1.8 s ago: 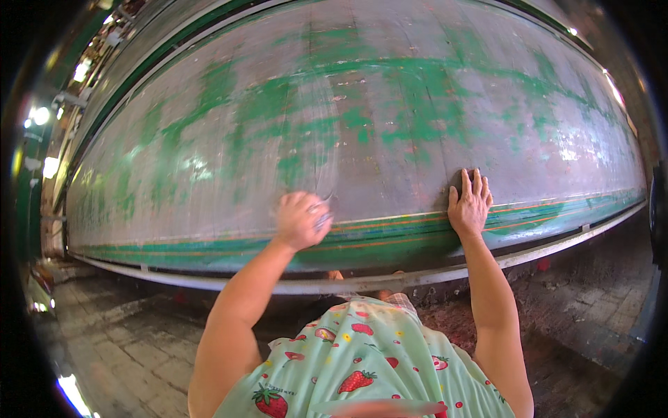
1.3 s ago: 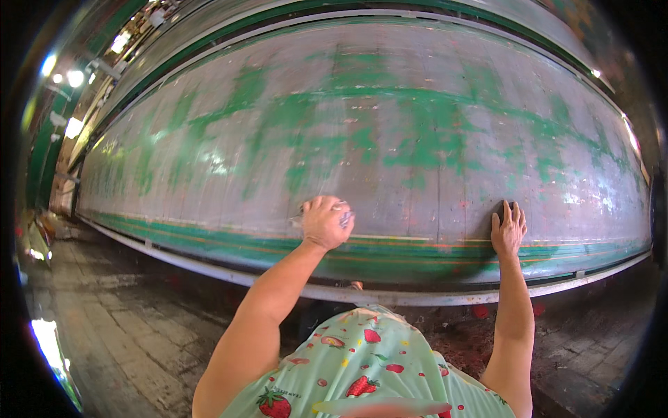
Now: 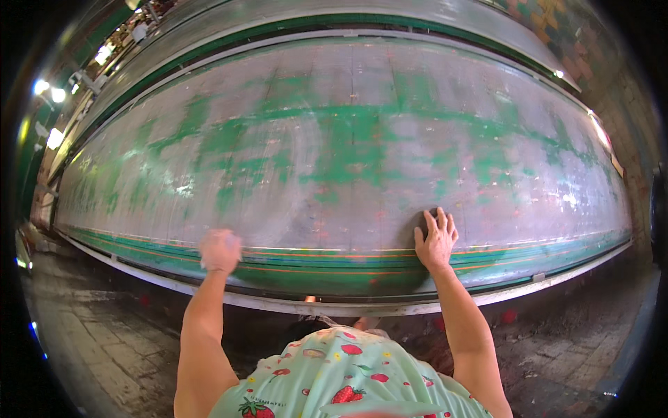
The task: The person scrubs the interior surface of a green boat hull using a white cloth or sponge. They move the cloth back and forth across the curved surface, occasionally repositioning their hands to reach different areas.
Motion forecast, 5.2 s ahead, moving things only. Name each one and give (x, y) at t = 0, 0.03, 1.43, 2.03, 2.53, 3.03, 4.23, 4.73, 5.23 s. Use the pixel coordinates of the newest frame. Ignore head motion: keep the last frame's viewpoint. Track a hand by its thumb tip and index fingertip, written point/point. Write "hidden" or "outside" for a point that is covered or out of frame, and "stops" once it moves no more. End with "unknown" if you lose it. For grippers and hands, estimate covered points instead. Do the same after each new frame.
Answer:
crumpled white cloth: (220, 248) (213, 250) (387, 174) (319, 246) (406, 132) (434, 155) (494, 234) (380, 155) (518, 153)
left hand: (243, 240)/(235, 234) (230, 234)/(220, 231) (414, 187)/(411, 178) (342, 230)/(332, 226) (427, 137)/(421, 130) (457, 160)/(451, 150) (510, 244)/(513, 230) (393, 143)/(377, 141) (534, 158)/(529, 151)
right hand: (418, 231)/(429, 211) (418, 233)/(428, 212) (483, 225)/(493, 210) (490, 219)/(498, 197) (519, 216)/(526, 201) (521, 216)/(526, 201) (524, 210)/(526, 195) (551, 211)/(555, 196) (552, 206)/(555, 193)

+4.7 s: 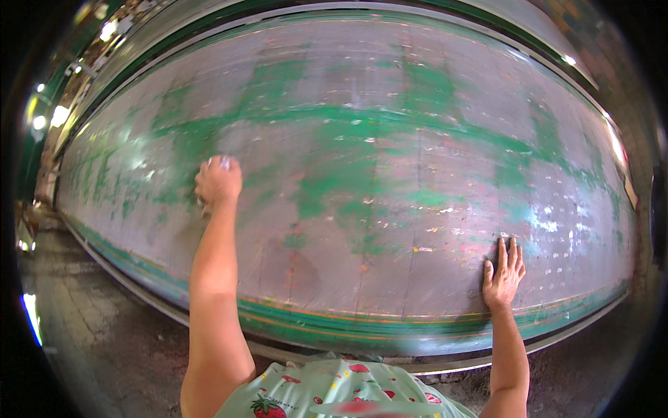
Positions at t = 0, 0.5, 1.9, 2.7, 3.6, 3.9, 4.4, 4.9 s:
crumpled white cloth: (217, 176) (440, 165) (399, 325) (484, 221) (476, 194) (523, 291) (501, 165) (537, 269)
left hand: (232, 161)/(220, 159) (470, 174)/(465, 162) (418, 324)/(425, 314) (505, 235)/(507, 223) (497, 191)/(488, 179) (532, 298)/(537, 290) (515, 160)/(506, 150) (543, 284)/(550, 274)
right hand: (488, 261)/(504, 239) (490, 255)/(504, 235) (548, 247)/(556, 232) (548, 249)/(555, 234) (542, 238)/(547, 223) (574, 240)/(576, 230) (585, 258)/(593, 245) (587, 257)/(594, 245)

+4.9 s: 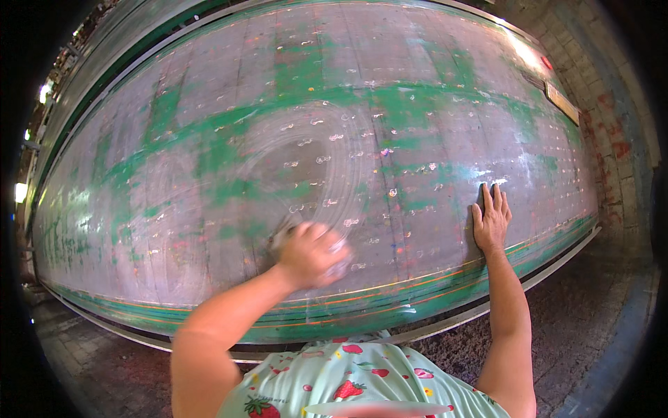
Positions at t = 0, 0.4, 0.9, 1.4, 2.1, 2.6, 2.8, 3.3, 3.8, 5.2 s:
crumpled white cloth: (310, 249) (277, 141) (329, 297) (400, 168) (457, 198) (280, 211) (354, 160) (500, 243) (475, 111) (548, 215)
left hand: (340, 266)/(345, 252) (308, 130)/(294, 121) (344, 296)/(347, 282) (423, 173)/(419, 159) (475, 218)/(480, 206) (295, 195)/(275, 181) (372, 147)/(356, 134) (509, 248)/(514, 237) (491, 112)/(485, 104) (553, 221)/(557, 213)
right hand: (475, 205)/(486, 185) (470, 198)/(483, 178) (469, 219)/(469, 193) (496, 225)/(498, 200) (499, 220)/(501, 197) (495, 217)/(498, 195) (495, 215)/(496, 195) (549, 194)/(551, 181) (555, 195)/(558, 179) (567, 190)/(570, 180)

